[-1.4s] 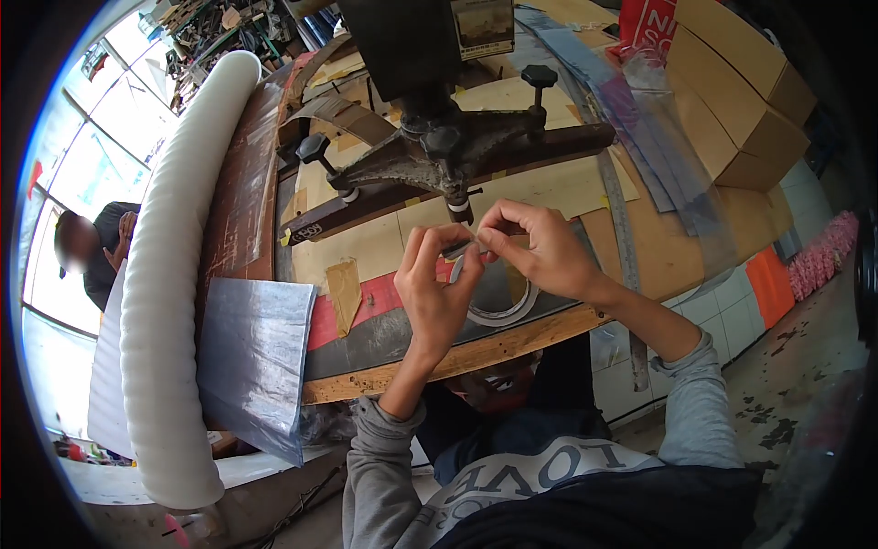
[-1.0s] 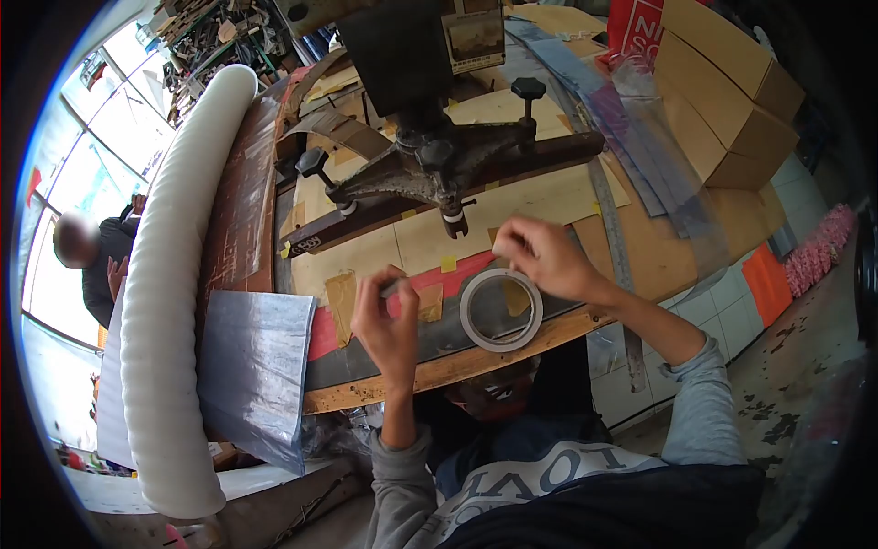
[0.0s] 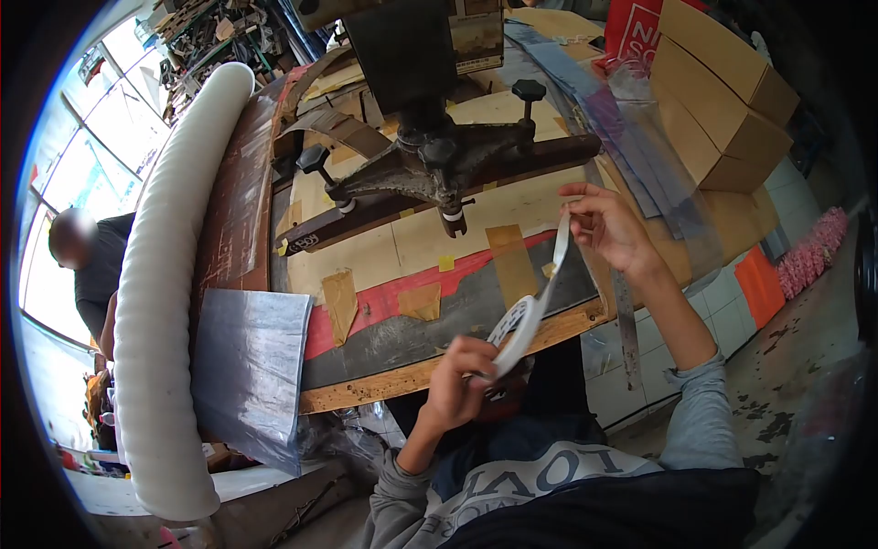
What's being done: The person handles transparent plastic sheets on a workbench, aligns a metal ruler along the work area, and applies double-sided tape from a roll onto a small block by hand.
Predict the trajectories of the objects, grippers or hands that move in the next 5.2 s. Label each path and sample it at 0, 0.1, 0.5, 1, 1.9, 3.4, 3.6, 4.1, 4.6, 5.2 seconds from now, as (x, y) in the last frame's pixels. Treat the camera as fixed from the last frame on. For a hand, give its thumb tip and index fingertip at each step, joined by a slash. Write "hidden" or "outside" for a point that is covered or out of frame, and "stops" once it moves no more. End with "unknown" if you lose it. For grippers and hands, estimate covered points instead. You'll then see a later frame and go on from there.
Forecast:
roll of white double-sided tape: (510, 338) (495, 331) (502, 313) (493, 285) (587, 47) (527, 95) stops
small dark block: (469, 375) (446, 354) (433, 318) (424, 298) (484, 252) (538, 371) (538, 368) (535, 365) (531, 346) (500, 286)
left hand: (496, 376)/(486, 362) (453, 355)/(449, 346) (426, 320)/(435, 309) (414, 303)/(430, 277) (480, 260)/(481, 244) (537, 379)/(536, 358) (539, 380)/(533, 358) (537, 378)/(529, 357) (530, 359)/(523, 339) (497, 297)/(489, 273)
right hand: (574, 205)/(563, 196) (594, 193)/(583, 182) (547, 317)/(535, 243) (543, 337)/(560, 254) (620, 66)/(609, 63) (551, 366)/(562, 355) (548, 367)/(556, 353) (545, 364)/(559, 353) (537, 348)/(554, 336) (516, 295)/(520, 278)

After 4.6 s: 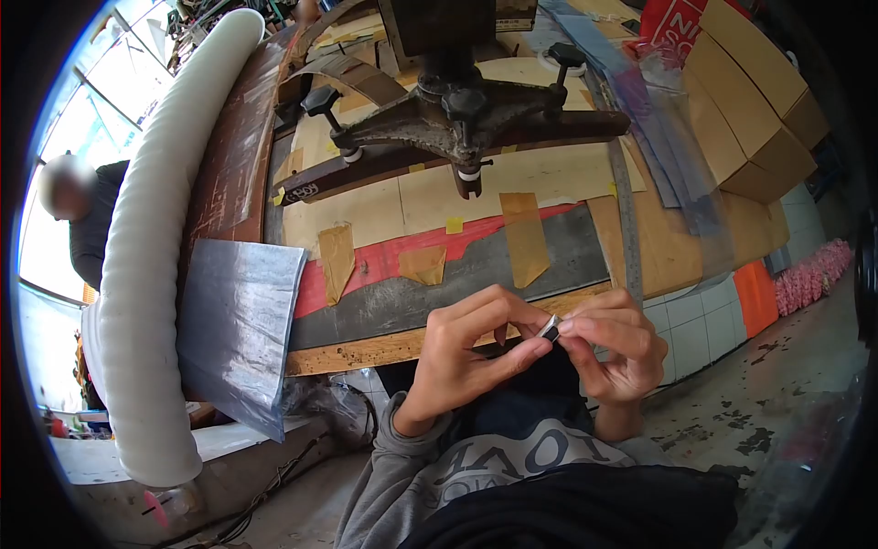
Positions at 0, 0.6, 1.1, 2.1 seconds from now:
small dark block: (549, 331) (519, 259) (507, 237) (493, 241)
left hand: (544, 344)/(539, 321) (513, 270)/(509, 243) (494, 247)/(496, 231) (492, 252)/(483, 229)
right hand: (555, 334)/(579, 325) (536, 271)/(544, 253) (518, 249)/(523, 234) (530, 239)/(530, 240)

